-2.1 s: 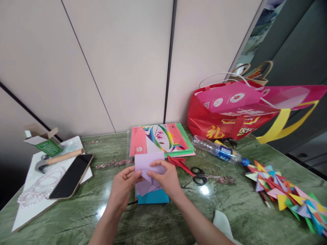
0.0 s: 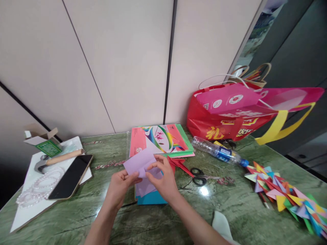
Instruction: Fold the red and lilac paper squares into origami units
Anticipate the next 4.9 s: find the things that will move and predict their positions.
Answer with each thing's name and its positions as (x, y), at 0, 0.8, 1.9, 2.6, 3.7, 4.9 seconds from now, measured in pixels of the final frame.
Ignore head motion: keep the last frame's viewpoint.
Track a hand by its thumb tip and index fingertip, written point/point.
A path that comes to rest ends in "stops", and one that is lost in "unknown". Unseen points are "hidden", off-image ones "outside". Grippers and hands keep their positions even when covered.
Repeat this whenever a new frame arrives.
lilac paper square: (143, 163) (148, 163) (147, 161) (137, 160) (142, 175) (139, 186)
left hand: (142, 174)/(142, 169) (147, 172)/(148, 171) (146, 173)/(146, 168) (137, 168)/(136, 163) (137, 172)/(135, 162) (139, 171)/(140, 171)
right hand: (148, 173)/(148, 170) (148, 173)/(158, 155) (141, 176)/(144, 168) (152, 170)/(156, 159) (158, 160)/(159, 158) (147, 170)/(148, 170)

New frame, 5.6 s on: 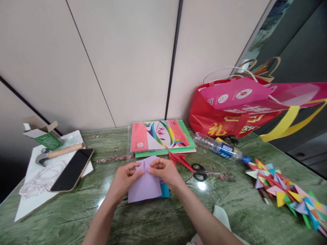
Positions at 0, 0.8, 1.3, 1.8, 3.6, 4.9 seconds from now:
lilac paper square: (144, 182) (145, 183) (146, 184) (147, 186) stops
left hand: (146, 171)/(145, 165) (148, 173)/(144, 165) (148, 176)/(146, 165) (150, 177)/(147, 166) (154, 179)/(153, 166) (148, 168)/(148, 176)
right hand: (147, 172)/(151, 167) (147, 175)/(151, 166) (147, 168)/(147, 169) (147, 167)/(148, 171) stops

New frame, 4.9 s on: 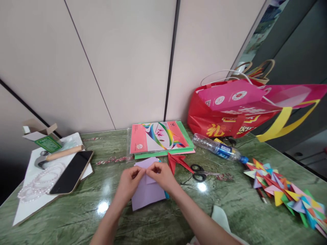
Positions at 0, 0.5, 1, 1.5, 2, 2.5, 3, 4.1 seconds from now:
lilac paper square: (147, 189) (140, 180) (142, 184) (144, 187) (148, 179) (147, 175) (147, 164) (147, 154)
left hand: (147, 170)/(147, 178) (136, 165)/(137, 168) (140, 166)/(141, 168) (141, 167)/(141, 171) (141, 167)/(140, 169) (142, 171)/(142, 169) (139, 169)/(139, 165) (140, 169)/(141, 167)
right hand: (147, 171)/(148, 174) (152, 171)/(152, 174) (143, 173)/(145, 171) (144, 175)/(147, 174) (149, 167)/(152, 164) (148, 169)/(148, 168) (148, 170)/(149, 164) (149, 166)/(151, 168)

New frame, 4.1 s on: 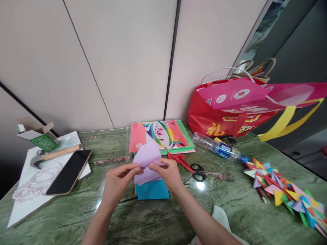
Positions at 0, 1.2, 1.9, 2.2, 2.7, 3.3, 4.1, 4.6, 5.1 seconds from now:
left hand: (140, 169)/(141, 166) (142, 165)/(142, 165) (139, 167)/(141, 160) (140, 166)/(140, 160) (139, 165)/(139, 160) (142, 167)/(142, 159) (145, 169)/(144, 161) (146, 168)/(143, 161) (147, 169)/(146, 162)
right hand: (149, 165)/(151, 167) (151, 164)/(155, 168) (150, 164)/(155, 168) (150, 164)/(154, 168) (150, 163)/(154, 168) (149, 166)/(153, 170) (149, 166)/(154, 164) (150, 162)/(157, 152) (146, 169)/(152, 159)

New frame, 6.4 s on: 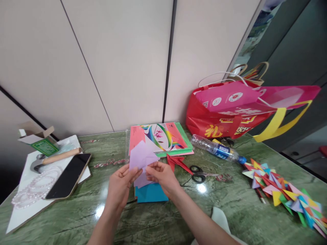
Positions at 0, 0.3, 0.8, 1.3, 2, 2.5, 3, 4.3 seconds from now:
lilac paper square: (142, 160) (149, 159) (149, 158) (148, 165) (144, 176) (144, 180) (139, 183) (141, 186)
left hand: (139, 168)/(138, 163) (145, 171)/(141, 159) (146, 172)/(147, 175) (142, 173)/(140, 178) (137, 167)/(136, 169) (143, 170)/(140, 170) (140, 169)/(139, 169) (143, 173)/(142, 172)
right hand: (148, 167)/(149, 166) (148, 166)/(148, 166) (148, 166)/(150, 166) (152, 162)/(155, 157) (147, 169)/(146, 162) (149, 169)/(144, 167) (143, 173)/(142, 170) (144, 176)/(146, 170)

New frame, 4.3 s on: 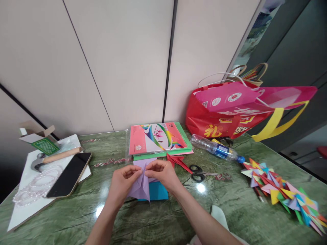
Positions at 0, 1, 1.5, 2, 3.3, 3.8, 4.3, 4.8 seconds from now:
lilac paper square: (142, 184) (140, 184) (142, 184) (143, 183) (142, 186) (143, 186) (129, 176) (140, 185)
left hand: (144, 172)/(143, 171) (145, 174)/(143, 171) (146, 175)/(143, 170) (147, 175)/(144, 171) (145, 171)/(143, 172) (142, 169)/(140, 170) (125, 162)/(122, 162) (142, 168)/(139, 167)
right hand: (145, 175)/(147, 169) (143, 181)/(146, 171) (145, 172)/(148, 166) (146, 169)/(148, 169) (142, 174)/(146, 175) (145, 174)/(146, 177) (146, 177)/(146, 178) (143, 171)/(145, 171)

